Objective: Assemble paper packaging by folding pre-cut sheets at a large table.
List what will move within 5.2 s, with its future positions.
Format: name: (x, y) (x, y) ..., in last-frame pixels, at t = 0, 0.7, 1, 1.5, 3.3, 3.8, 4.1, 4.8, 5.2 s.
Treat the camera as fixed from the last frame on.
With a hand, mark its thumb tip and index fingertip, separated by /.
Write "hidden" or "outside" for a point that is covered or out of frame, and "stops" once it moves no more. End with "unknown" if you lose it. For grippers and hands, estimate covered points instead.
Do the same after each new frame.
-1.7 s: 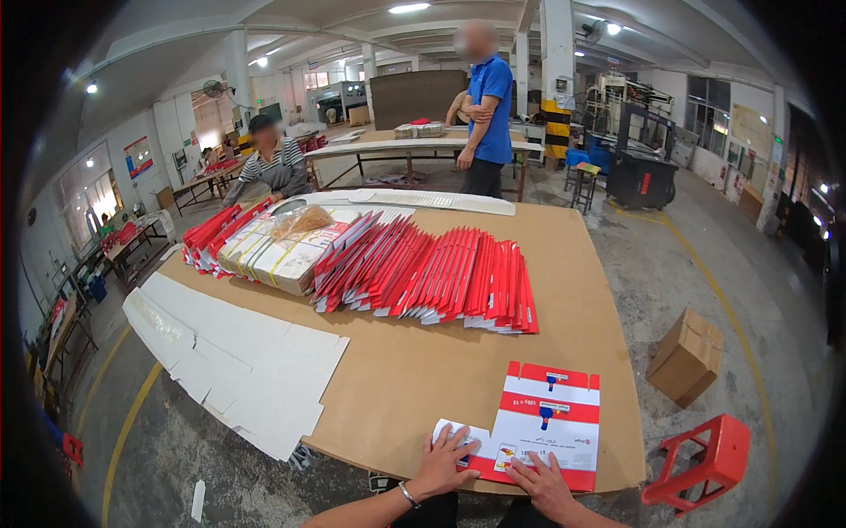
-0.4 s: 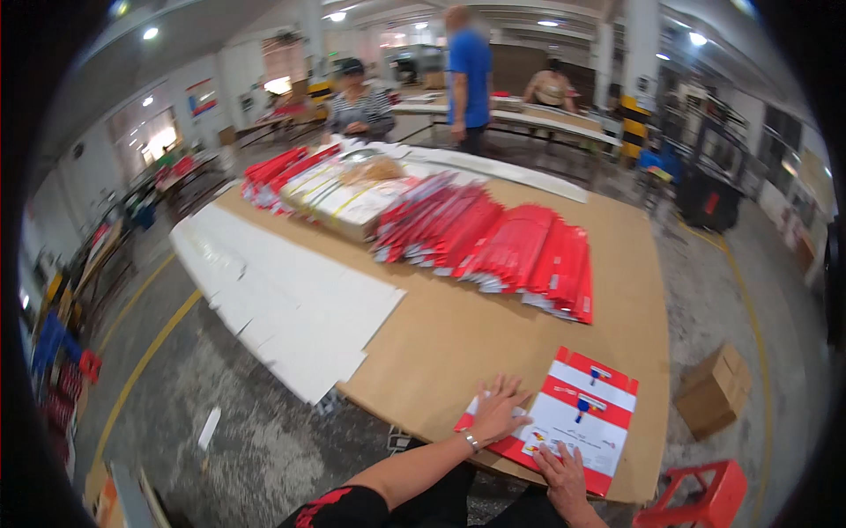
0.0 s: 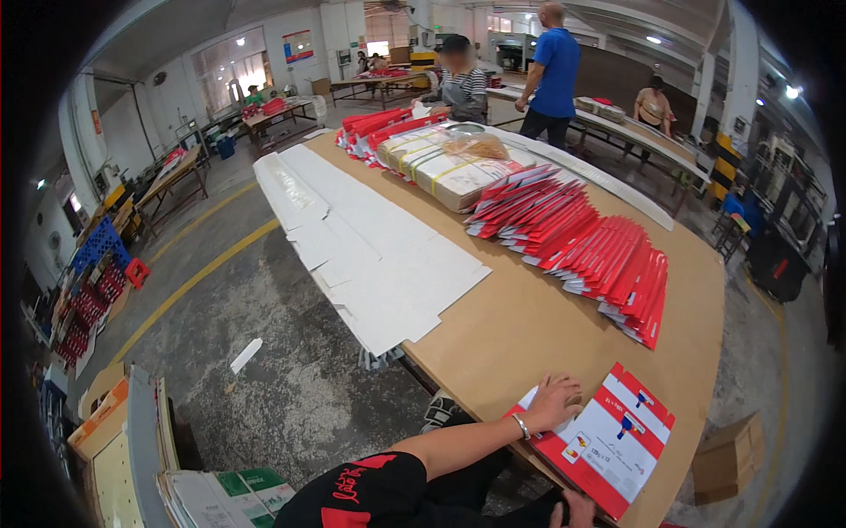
red and white carton sheet: (608, 441) (636, 437) (688, 366) (666, 319) stops
red and white carton sheet: (377, 248) (377, 248) (377, 248) (426, 279) (592, 467) (584, 443) (587, 435) (594, 442) (596, 441)
left hand: (576, 415)/(578, 393) (449, 388)/(453, 340) (376, 368)/(386, 328) (423, 353)/(438, 350) (544, 519)/(586, 485) (523, 509)/(565, 470) (479, 434)/(507, 429) (478, 436)/(515, 403) (496, 391)/(476, 353)
right hand: (557, 505)/(576, 487) (666, 513)/(679, 497) (702, 417)/(711, 403) (588, 376)/(608, 345) (555, 512)/(556, 502) (617, 497)/(630, 473) (625, 496)/(629, 470) (543, 486)/(560, 458) (543, 486)/(559, 461)

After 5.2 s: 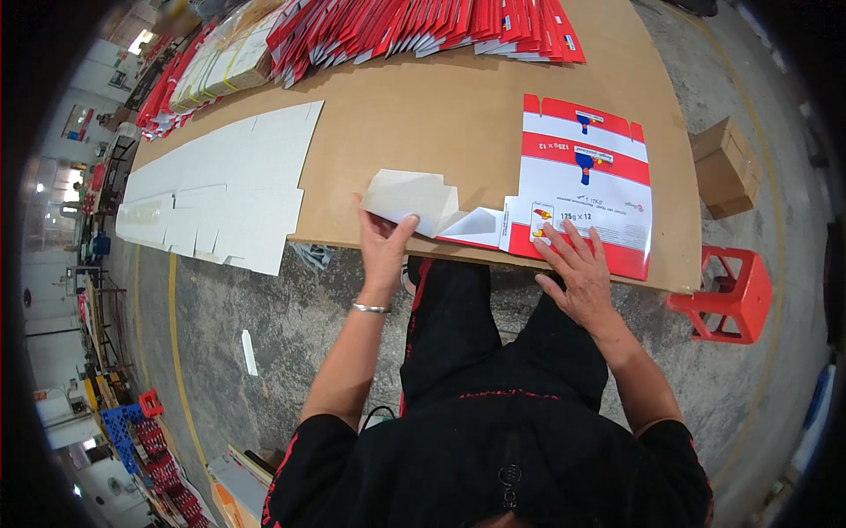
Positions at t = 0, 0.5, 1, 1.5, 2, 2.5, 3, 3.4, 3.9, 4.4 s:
red and white carton sheet: (566, 195) (580, 190) (578, 191) (578, 191) (596, 204) (639, 124) (549, 25) (573, 36) stops
red and white carton sheet: (231, 185) (231, 185) (231, 185) (231, 185) (231, 185) (231, 185) (224, 188) (395, 213) (521, 232) (535, 217)
left hand: (410, 213)/(363, 190) (472, 242)/(489, 202) unknown
right hand: (541, 278)/(538, 242) (570, 254)/(538, 228) (558, 266)/(532, 240) (561, 269)/(532, 243) (572, 324)/(576, 300) (705, 169)/(706, 159) (579, 59)/(584, 45) (497, 277)/(481, 264) (655, 300)/(655, 286) (643, 289)/(678, 269)

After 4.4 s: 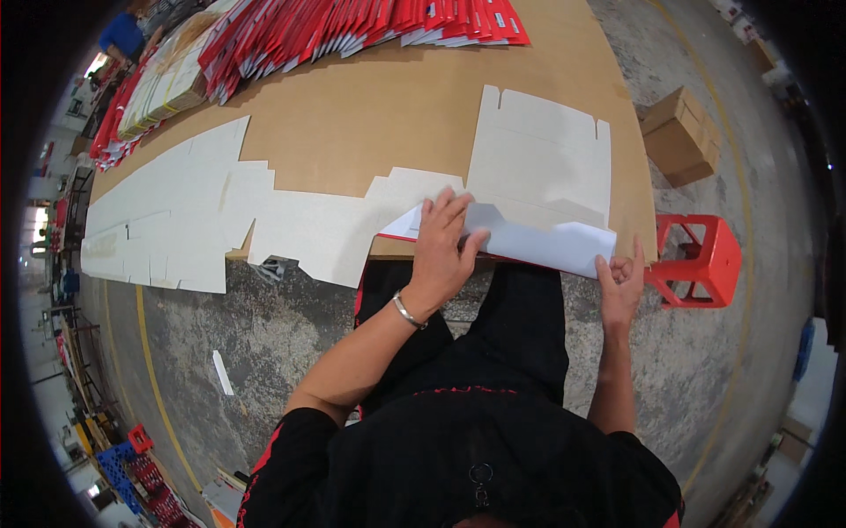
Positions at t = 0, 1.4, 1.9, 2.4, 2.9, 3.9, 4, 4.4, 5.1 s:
red and white carton sheet: (469, 205) (475, 181) (488, 172) (492, 177) (508, 168) (510, 169) (512, 169) (530, 181) (557, 28)
left hand: (482, 244)/(484, 221) (369, 254)/(375, 242) (418, 250)/(405, 195) (337, 216)/(302, 193) (402, 229)/(414, 188) (443, 224)/(434, 175) (447, 218)/(434, 167) (458, 229)/(444, 199) (251, 300)/(217, 260)
right hand: (597, 265)/(633, 240) (585, 221)/(569, 185) (487, 252)/(473, 216) (482, 269)/(474, 228) (512, 239)/(475, 216) (508, 252)/(474, 228) (509, 251)/(476, 227) (511, 330)/(514, 291) (592, 56)/(595, 52)

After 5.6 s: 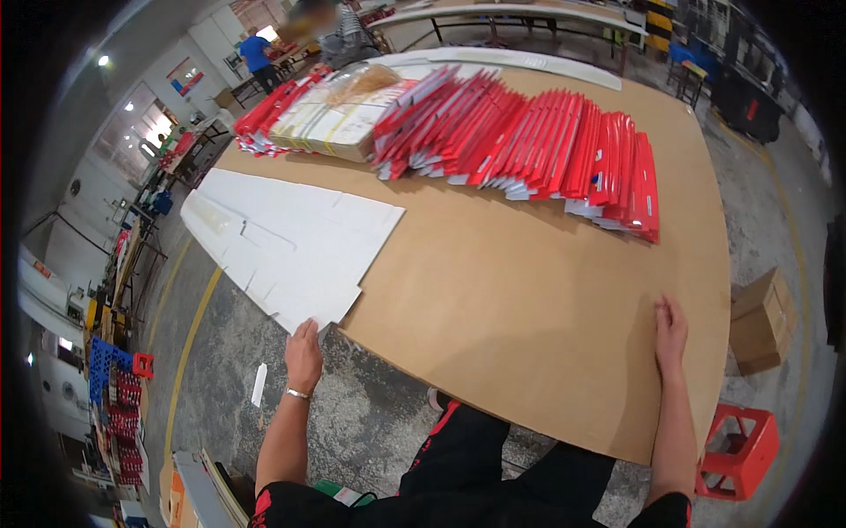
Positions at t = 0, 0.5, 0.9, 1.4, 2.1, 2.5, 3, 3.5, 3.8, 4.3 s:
red and white carton sheet: (293, 244) (457, 355) (534, 399) (559, 388) (596, 420) (564, 413) (581, 380) (596, 370) (598, 382) (604, 377)
left hand: (312, 339)/(310, 322) (475, 473)/(497, 448) (477, 400)/(488, 387) (537, 441)/(549, 427) (583, 472)/(615, 427) (550, 475)/(585, 421) (471, 383)/(479, 377) (516, 402)/(525, 356) (429, 376)/(457, 337) (489, 341)/(483, 317)
right hand: (659, 308)/(662, 295) (530, 441)/(523, 436) (652, 475)/(652, 467) (648, 461)/(682, 442) (603, 451)/(600, 441) (641, 433)/(653, 408) (654, 421)/(654, 388) (558, 424)/(567, 388) (554, 439)/(569, 402) (568, 435)/(568, 405)

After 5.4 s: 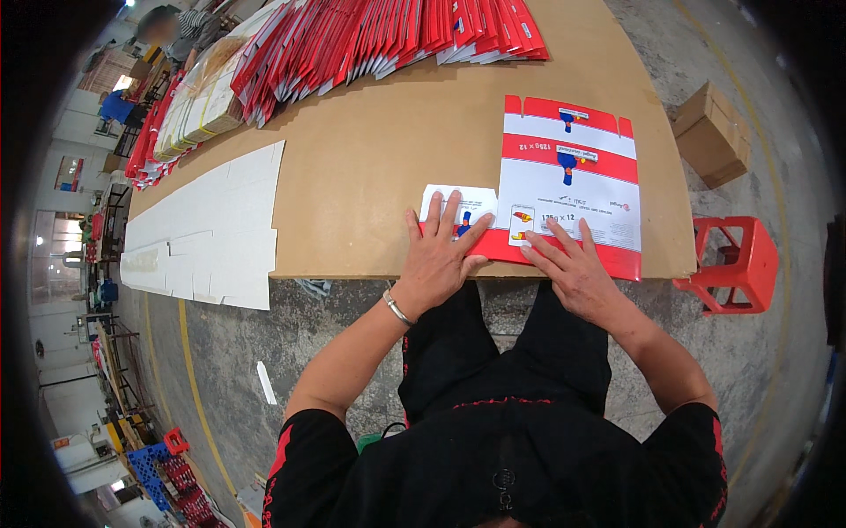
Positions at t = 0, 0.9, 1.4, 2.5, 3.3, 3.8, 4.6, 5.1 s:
red and white carton sheet: (558, 193) (620, 166) (523, 19) (531, 30) stops
red and white carton sheet: (214, 231) (214, 231) (214, 231) (461, 252) (509, 228) (593, 250) (523, 209) (539, 200)
left hand: (485, 260)/(487, 217) (441, 247)/(420, 196) (279, 314)/(241, 279) (413, 290)/(424, 260) (523, 250)/(521, 220) (562, 315)/(570, 245) (422, 268)/(436, 251) (479, 269)/(448, 209)
right hand: (560, 273)/(526, 248) (689, 259)/(691, 246) (537, 41)/(535, 38) (642, 271)/(634, 263) (643, 271)/(679, 255) (631, 278)/(629, 273) (637, 240)/(621, 203) (545, 269)/(531, 237)

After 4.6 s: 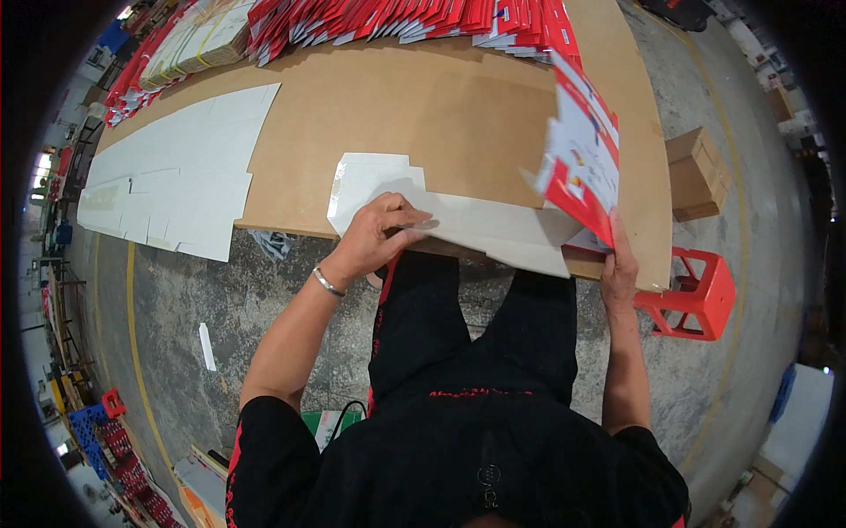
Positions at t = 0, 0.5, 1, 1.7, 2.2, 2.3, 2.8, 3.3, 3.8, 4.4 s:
red and white carton sheet: (539, 195) (546, 190) (548, 196) (563, 191) (560, 191) (561, 192) (559, 187) (609, 181) (566, 43) (567, 40)
red and white carton sheet: (185, 174) (185, 174) (185, 174) (185, 174) (185, 174) (185, 174) (185, 174) (185, 174) (185, 174) (264, 153)
left hand: (409, 239)/(428, 223) (467, 249)/(448, 183) (389, 208)/(317, 160) (471, 251)/(487, 205) (466, 245)/(482, 204) (470, 248)/(482, 205) (492, 206)/(491, 158) (451, 223)/(453, 163) (223, 275)/(195, 232) (329, 244)/(338, 225)
right hand: (618, 251)/(612, 213) (529, 261)/(523, 227) (523, 277)/(527, 238) (553, 260)/(522, 233) (539, 270)/(514, 245) (539, 272)/(515, 245) (546, 270)/(520, 245) (653, 276)/(653, 267) (576, 55)/(574, 56) (439, 257)/(422, 217)

